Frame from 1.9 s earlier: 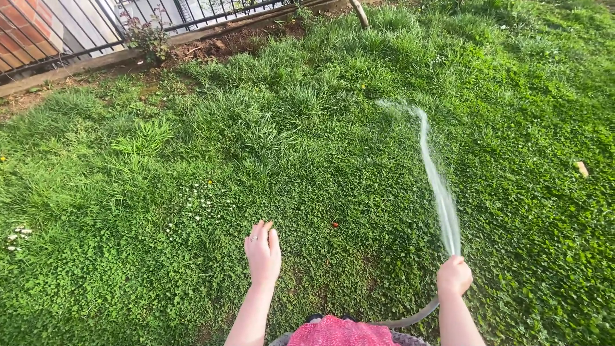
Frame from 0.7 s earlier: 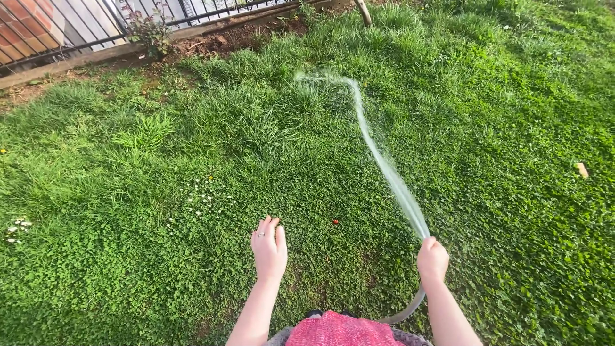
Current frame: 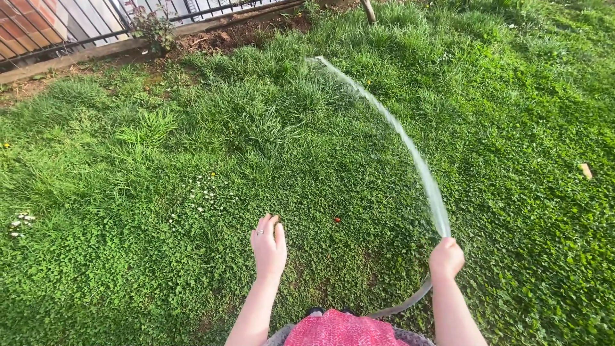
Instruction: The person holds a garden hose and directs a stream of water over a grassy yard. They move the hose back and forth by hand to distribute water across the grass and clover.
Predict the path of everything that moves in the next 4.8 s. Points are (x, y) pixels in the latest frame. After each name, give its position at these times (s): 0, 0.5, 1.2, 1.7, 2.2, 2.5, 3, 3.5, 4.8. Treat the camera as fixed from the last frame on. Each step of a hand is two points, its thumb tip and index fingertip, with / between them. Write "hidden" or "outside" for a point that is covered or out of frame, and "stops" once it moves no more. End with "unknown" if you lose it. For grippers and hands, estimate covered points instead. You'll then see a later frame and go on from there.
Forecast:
gray garden hose: (413, 300) (417, 305) (420, 316) (431, 323) (429, 326) (435, 336) (427, 333) (428, 329) (423, 319)
left hand: (279, 224)/(278, 217) (279, 225)/(278, 217) (280, 230)/(281, 223) (285, 226)/(286, 221) (289, 225)/(290, 221) stops
right hand: (448, 242)/(439, 252) (455, 252)/(447, 261) (426, 254)/(422, 268) (436, 258)/(431, 271) (439, 263)/(440, 269) (455, 275)/(454, 285) (457, 279)/(454, 286) (470, 280)/(467, 288) (459, 257)/(447, 268)

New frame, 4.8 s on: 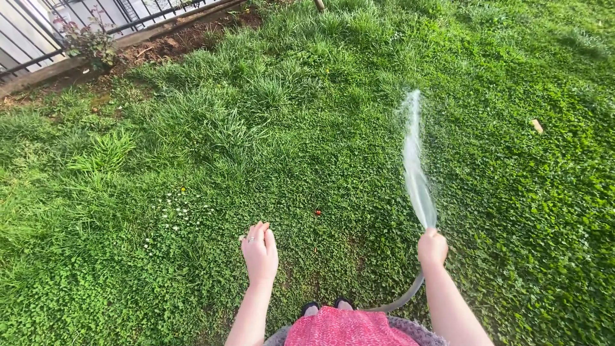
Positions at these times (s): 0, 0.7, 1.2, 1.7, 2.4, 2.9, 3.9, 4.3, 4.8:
gray garden hose: (408, 295) (398, 290) (376, 275) (331, 277) (326, 285) (386, 319) outside outside outside
left hand: (268, 230)/(268, 224) (293, 232)/(292, 226) (299, 233)/(301, 228) (331, 231)/(340, 243) (330, 218)/(332, 216) (383, 244)/(382, 243) (352, 271)/(350, 265) (396, 266)/(394, 261) (389, 273)/(390, 269)
right hand: (433, 229)/(423, 241) (401, 242)/(406, 236) (385, 211)/(374, 218) (327, 222)/(323, 231) (355, 249)/(354, 249) (387, 277)/(387, 266) outside outside (546, 272)/(534, 263)

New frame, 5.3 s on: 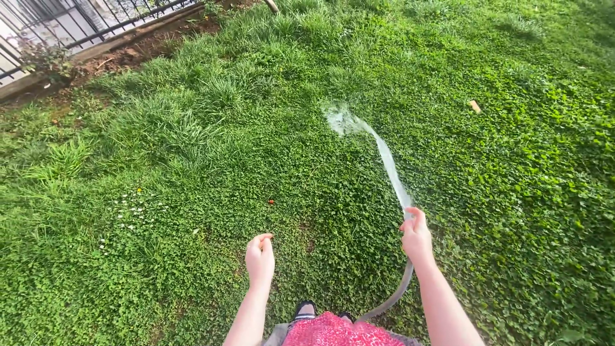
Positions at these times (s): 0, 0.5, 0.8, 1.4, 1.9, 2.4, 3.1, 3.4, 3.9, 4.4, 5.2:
gray garden hose: (399, 292) (403, 294) (404, 294) (411, 305) (416, 310) (412, 308) (406, 310) (405, 311) (410, 315) (419, 328) outside
left hand: (265, 239)/(272, 235) (260, 241)/(266, 237) (256, 244)/(261, 239) (244, 245)/(250, 239) (261, 236)/(264, 232) (268, 222)/(259, 212) (315, 221)/(304, 203) (311, 220)/(301, 204) (305, 221)/(296, 205) (309, 225)/(300, 210) (288, 252)/(278, 240)
right hand: (408, 221)/(406, 211) (417, 222)/(414, 215) (424, 219)/(418, 231) (443, 225)/(434, 240) (435, 235)/(430, 249) (434, 236)/(424, 248) (445, 246)/(430, 256) (450, 250)/(440, 261) (455, 257)/(446, 268) (473, 279)/(465, 292) (428, 263)/(429, 280)

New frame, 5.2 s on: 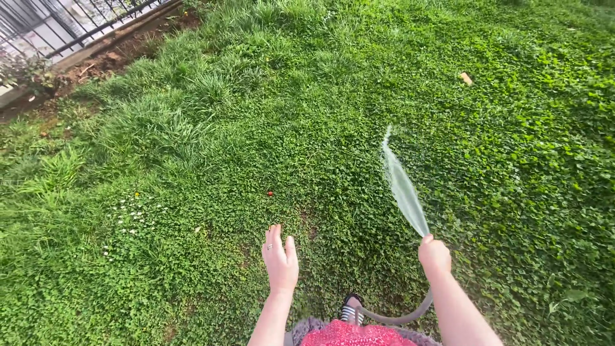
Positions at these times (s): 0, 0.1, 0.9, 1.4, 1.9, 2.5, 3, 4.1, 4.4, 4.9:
gray garden hose: (411, 317) (408, 323) outside outside outside outside outside outside outside outside
left hand: (289, 236)/(278, 224) (278, 241)/(271, 231) outside outside outside/(279, 341) outside outside outside outside outside
right hand: (430, 235)/(431, 251) (420, 236)/(421, 253) (374, 287)/(372, 306) (401, 320)/(407, 335) outside outside outside outside outside outside

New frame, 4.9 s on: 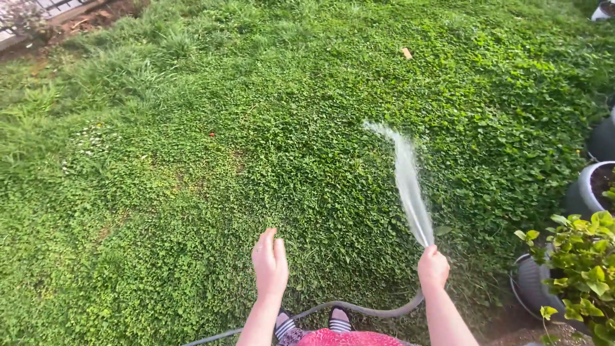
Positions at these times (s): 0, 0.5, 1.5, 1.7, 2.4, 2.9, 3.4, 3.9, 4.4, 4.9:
gray garden hose: (381, 313) (378, 296) (365, 316) (359, 329) outside outside outside (286, 340) (286, 339) outside
left hand: (280, 240)/(276, 228) (263, 255)/(260, 240) (212, 309)/(211, 300) (202, 321)/(198, 312) outside outside outside outside outside outside
right hand: (435, 246)/(427, 258) (449, 249)/(435, 256) (394, 231)/(398, 235) (377, 243)/(380, 241) (323, 272)/(333, 287) (306, 268)/(317, 280) (286, 274)/(298, 288) (276, 267)/(289, 279) (271, 271)/(285, 281) (259, 290)/(270, 289)

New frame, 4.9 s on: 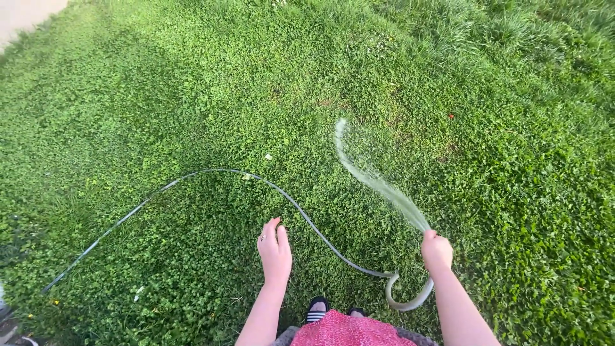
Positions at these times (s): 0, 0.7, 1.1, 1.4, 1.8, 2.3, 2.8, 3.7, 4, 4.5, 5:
left hand: (282, 227)/(280, 219) (276, 226)/(277, 219) (277, 226)/(277, 218) (277, 226)/(277, 218) (281, 226)/(280, 219) (277, 227)/(275, 219) (273, 227)/(272, 220) (274, 228)/(274, 221) (279, 227)/(278, 219) (280, 229)/(279, 222) (270, 235)/(270, 228)
right hand: (430, 240)/(427, 248) (430, 228)/(424, 240) (435, 241)/(430, 254) (438, 256)/(437, 268) (448, 264)/(446, 278) (422, 267)/(423, 271) (404, 238)/(402, 254) (427, 247)/(426, 255) (440, 252)/(437, 259) (449, 256)/(446, 263) (416, 237)/(411, 249)

